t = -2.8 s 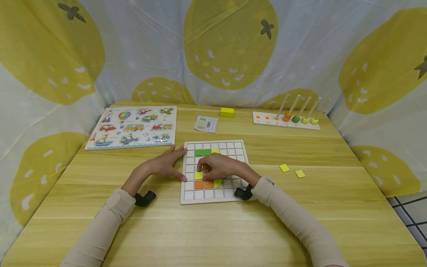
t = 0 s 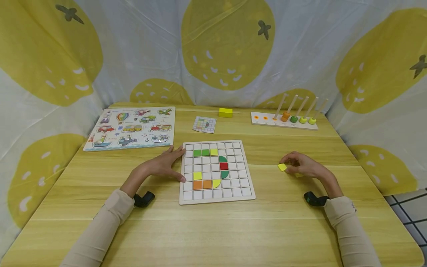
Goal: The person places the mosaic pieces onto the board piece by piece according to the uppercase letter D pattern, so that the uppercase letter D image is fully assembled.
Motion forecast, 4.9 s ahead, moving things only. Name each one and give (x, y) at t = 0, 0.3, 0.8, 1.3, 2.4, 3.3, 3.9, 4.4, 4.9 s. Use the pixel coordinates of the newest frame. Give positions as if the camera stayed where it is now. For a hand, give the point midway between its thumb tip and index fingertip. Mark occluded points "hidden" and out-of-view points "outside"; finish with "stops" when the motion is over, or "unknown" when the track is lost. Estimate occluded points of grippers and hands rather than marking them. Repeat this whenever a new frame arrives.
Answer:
yellow square mosaic tile: (282, 167) (282, 165) (279, 158) (265, 156) (223, 157) (201, 163) (198, 167) stops
right hand: (280, 167) (280, 166) (276, 159) (263, 157) (221, 159) (199, 165) (196, 168) stops

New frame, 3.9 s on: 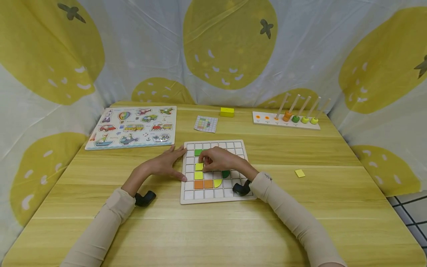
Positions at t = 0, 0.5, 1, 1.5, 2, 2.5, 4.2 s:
right hand: (197, 168) (196, 168) (197, 167) (202, 164) (235, 158) (269, 160) (297, 173)

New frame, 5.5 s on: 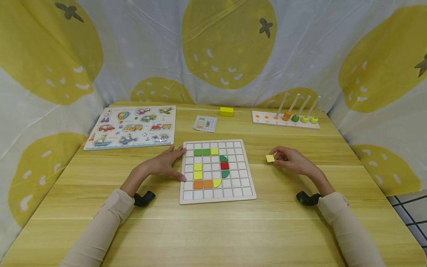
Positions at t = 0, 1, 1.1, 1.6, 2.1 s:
yellow square mosaic tile: (270, 158) (216, 151) (212, 152) (200, 156) (199, 158)
right hand: (268, 159) (214, 152) (210, 153) (198, 157) (196, 159)

